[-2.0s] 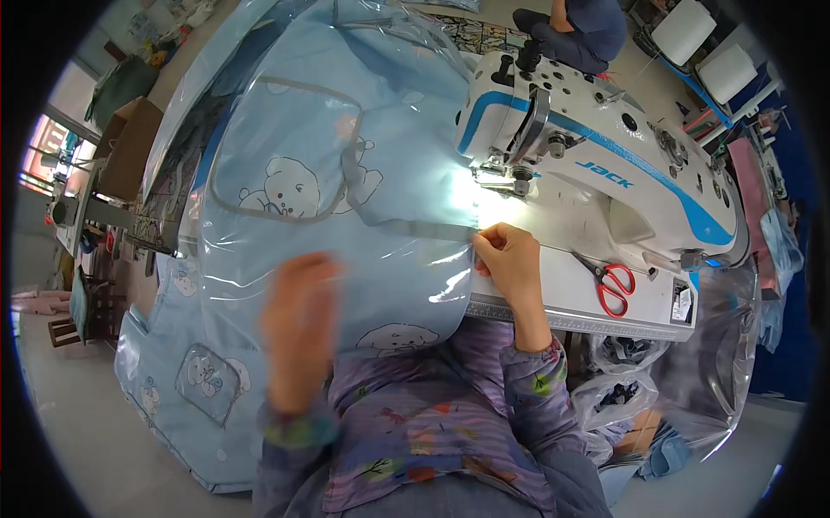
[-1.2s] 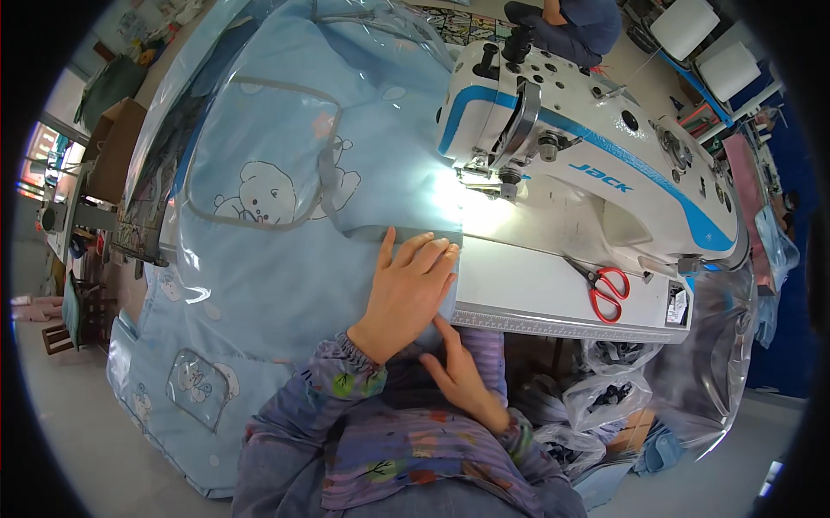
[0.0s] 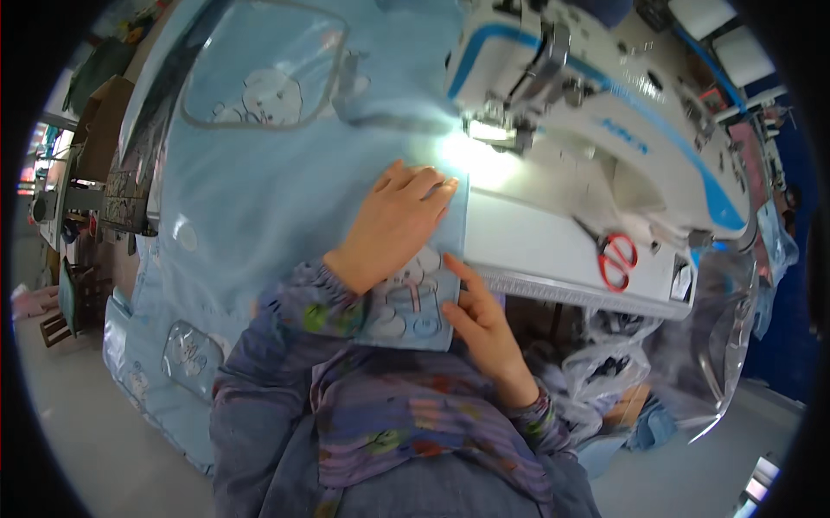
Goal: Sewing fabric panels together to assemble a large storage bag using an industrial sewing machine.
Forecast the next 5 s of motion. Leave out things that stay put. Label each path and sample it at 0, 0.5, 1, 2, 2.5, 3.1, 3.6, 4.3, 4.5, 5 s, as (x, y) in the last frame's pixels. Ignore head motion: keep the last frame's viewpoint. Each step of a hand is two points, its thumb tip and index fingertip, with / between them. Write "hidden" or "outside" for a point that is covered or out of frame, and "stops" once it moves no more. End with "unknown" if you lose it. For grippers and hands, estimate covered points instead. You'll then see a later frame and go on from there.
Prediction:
light blue cartoon-print fabric bag with clear plastic panels: (305, 162) (312, 178) (310, 128) (312, 64) (328, 43) (333, 39) (327, 126) (250, 182) (248, 187) (247, 194)
left hand: (440, 216)/(448, 193) (395, 342)/(425, 326) (386, 323)/(419, 303) (411, 203)/(442, 191) (424, 152)/(441, 142) (201, 150)/(212, 135) (239, 247)/(239, 249) (173, 358)/(163, 357) (229, 323)/(221, 301) (450, 188)/(452, 162)
right hand: (445, 305)/(453, 254) (443, 333)/(450, 281) (440, 320)/(443, 271) (465, 225)/(458, 194) (470, 200)/(467, 167) (385, 272)/(373, 242) (424, 342)/(415, 313) (370, 342)/(361, 325) (359, 338)/(351, 328) (408, 377)/(406, 368)

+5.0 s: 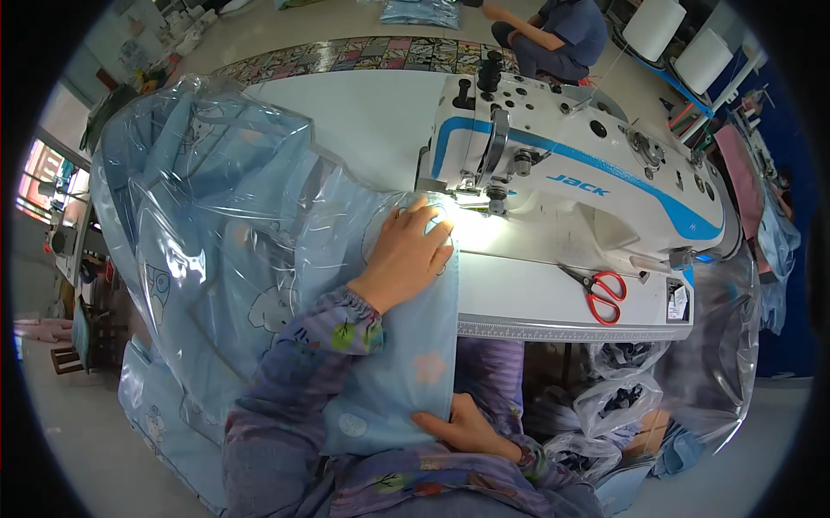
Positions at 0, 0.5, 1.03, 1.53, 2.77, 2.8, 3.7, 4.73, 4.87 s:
light blue cartoon-print fabric bag with clear plastic panels: (272, 259) (278, 251) (280, 234) (286, 222) (306, 225) (306, 226) (295, 204) (288, 157) (286, 152)
left hand: (446, 250)/(446, 226) (452, 243)/(448, 229) (452, 293)/(452, 245) (450, 291)/(452, 237) (332, 361)/(335, 346) (314, 343)/(317, 327) (294, 360)/(304, 351) (309, 275)/(333, 254) (313, 266)/(337, 243)
right hand: (419, 417)/(417, 411) (424, 393)/(418, 379) (399, 412)/(393, 401) (417, 412)/(410, 398) (428, 377)/(407, 354) (431, 377)/(409, 352) (453, 243)/(455, 220) stops

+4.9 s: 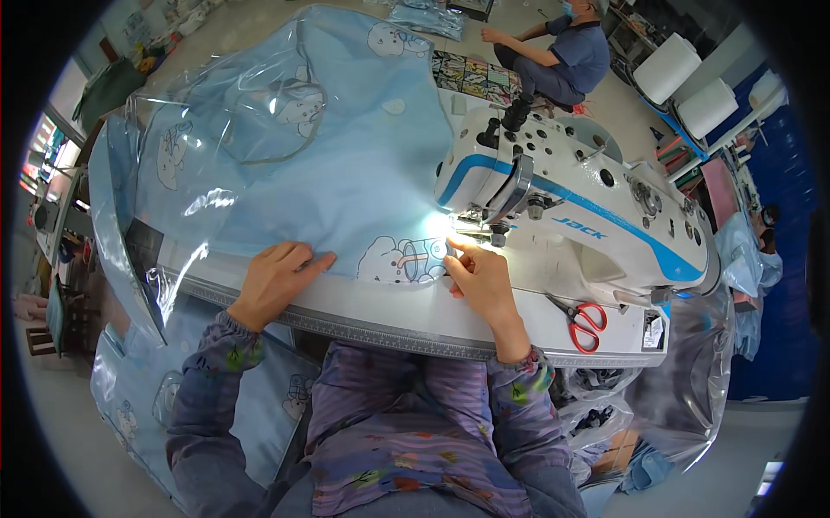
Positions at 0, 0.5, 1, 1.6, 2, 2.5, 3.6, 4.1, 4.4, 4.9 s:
light blue cartoon-print fabric bag with clear plastic panels: (285, 155) (290, 165) (285, 188) (265, 197) (245, 217) (277, 291) (278, 274) (261, 250) (287, 251) (285, 253)
red-handled scissors: (580, 320) (580, 320) (580, 320) (580, 320) (580, 320) (580, 320) (580, 320) (584, 315) (579, 297) (579, 297)
left hand: (303, 277)/(330, 255) (324, 300)/(349, 264) (413, 331)/(429, 296) (424, 319)/(435, 298) (396, 296)/(398, 278) (432, 341)/(437, 299) (364, 272)/(365, 237) (232, 225)/(232, 208) (288, 232)/(296, 215) (298, 244)/(307, 226)
right hand: (446, 263)/(448, 242) (449, 258)/(445, 239) (451, 265)/(443, 247) (234, 305)/(225, 274) (264, 403)/(253, 389) (383, 483)/(371, 473) (373, 439)/(359, 414) (570, 329)/(584, 317) (554, 342)/(576, 337) (540, 474)/(537, 478)

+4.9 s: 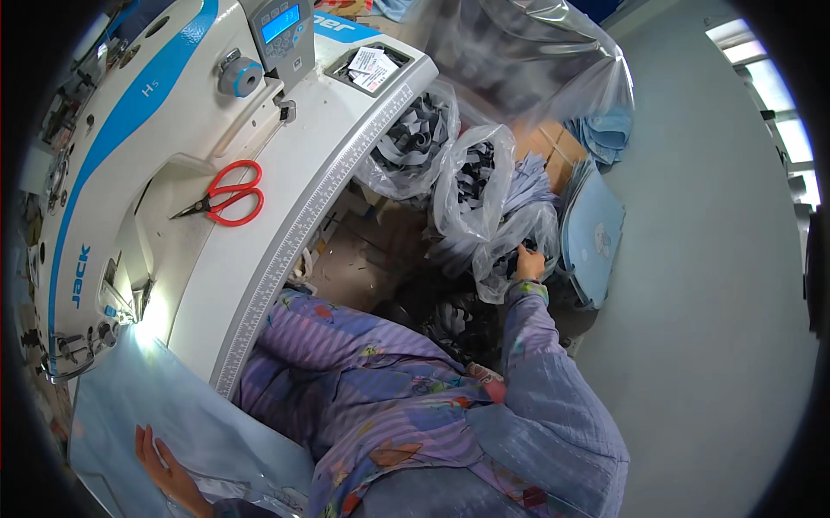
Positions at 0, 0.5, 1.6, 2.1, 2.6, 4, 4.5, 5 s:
light blue cartoon-print fabric bag with clear plastic panels: (175, 434) (181, 439) (175, 458) (175, 458) (175, 458) (172, 458) (165, 454) (160, 450)
gray strap with black buckle: hidden hidden (211, 389) (144, 382) (154, 377) (144, 374) (134, 366) (127, 360)
gray strap with black buckle: hidden hidden (297, 318) (193, 226) stops
left hand: (152, 443)/(143, 428) (160, 437)/(152, 419) (254, 357)/(242, 337) (164, 363)/(172, 358) (174, 360)/(181, 355) (192, 361)/(169, 350) (180, 351)/(160, 336) (162, 335)/(152, 326)
right hand: (522, 248)/(526, 253) (534, 212)/(533, 217) (291, 339)/(286, 328) (183, 326)/(176, 318) (179, 328)/(181, 333) (212, 359)/(192, 356) (172, 308)/(162, 316) (183, 329)/(176, 326)

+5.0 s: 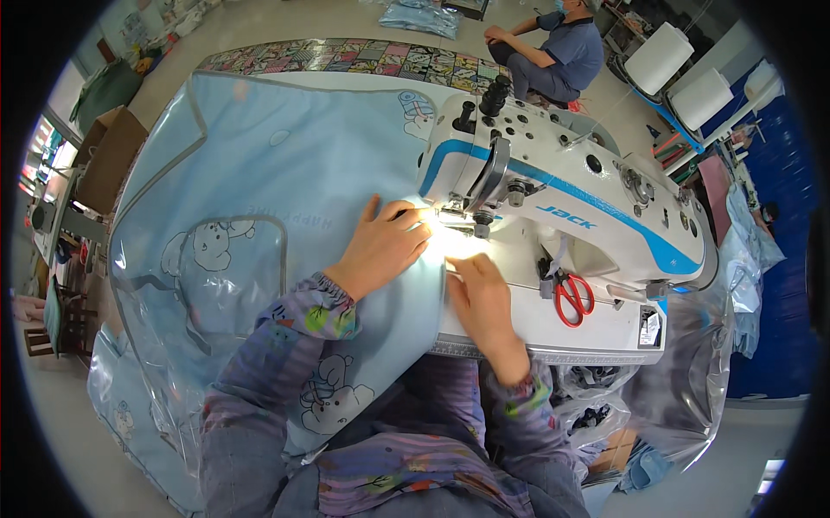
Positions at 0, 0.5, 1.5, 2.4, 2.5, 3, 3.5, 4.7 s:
light blue cartoon-print fabric bag with clear plastic panels: (272, 246) (271, 271) (236, 254) (254, 244) (273, 239) (297, 242) (311, 268) (239, 250)
gray strap with black buckle: (405, 214) (405, 160) stops
left hand: (423, 244)/(426, 230) (327, 444)/(312, 412) unknown
right hand: (453, 278)/(452, 269) (390, 372)/(384, 349) (341, 397)/(334, 387) (381, 382)/(376, 374) (388, 380)/(389, 370) (645, 329)/(652, 326) (659, 329)/(661, 330) (434, 275)/(437, 267)

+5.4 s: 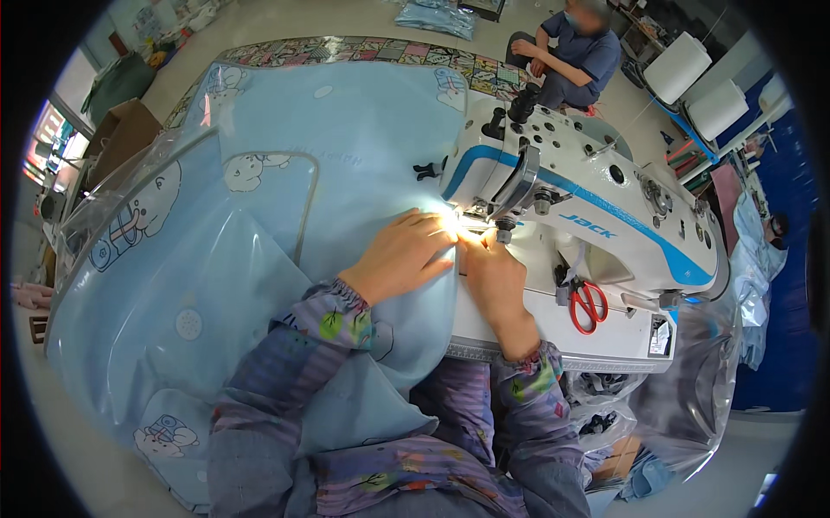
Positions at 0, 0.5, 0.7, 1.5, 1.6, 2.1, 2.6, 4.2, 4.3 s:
light blue cartoon-print fabric bag with clear plastic panels: (253, 253) (273, 265) (249, 283) (274, 262) (270, 259) (274, 255) (279, 255) (266, 246) (270, 240)
left hand: (445, 263)/(452, 240) (301, 370)/(268, 331) (186, 414)/(154, 402) (232, 318)/(228, 334) (227, 315)/(233, 340) (223, 302)/(234, 319) (230, 297)/(239, 316) (128, 360)/(135, 373) (125, 355)/(132, 369)
right hand: (467, 251)/(463, 241) (424, 384)/(423, 374) (383, 397)/(371, 363) (409, 415)/(410, 426) (418, 411)/(418, 404) (449, 257)/(454, 234) (443, 267)/(451, 241) (438, 301)/(453, 264) (436, 305)/(448, 266)

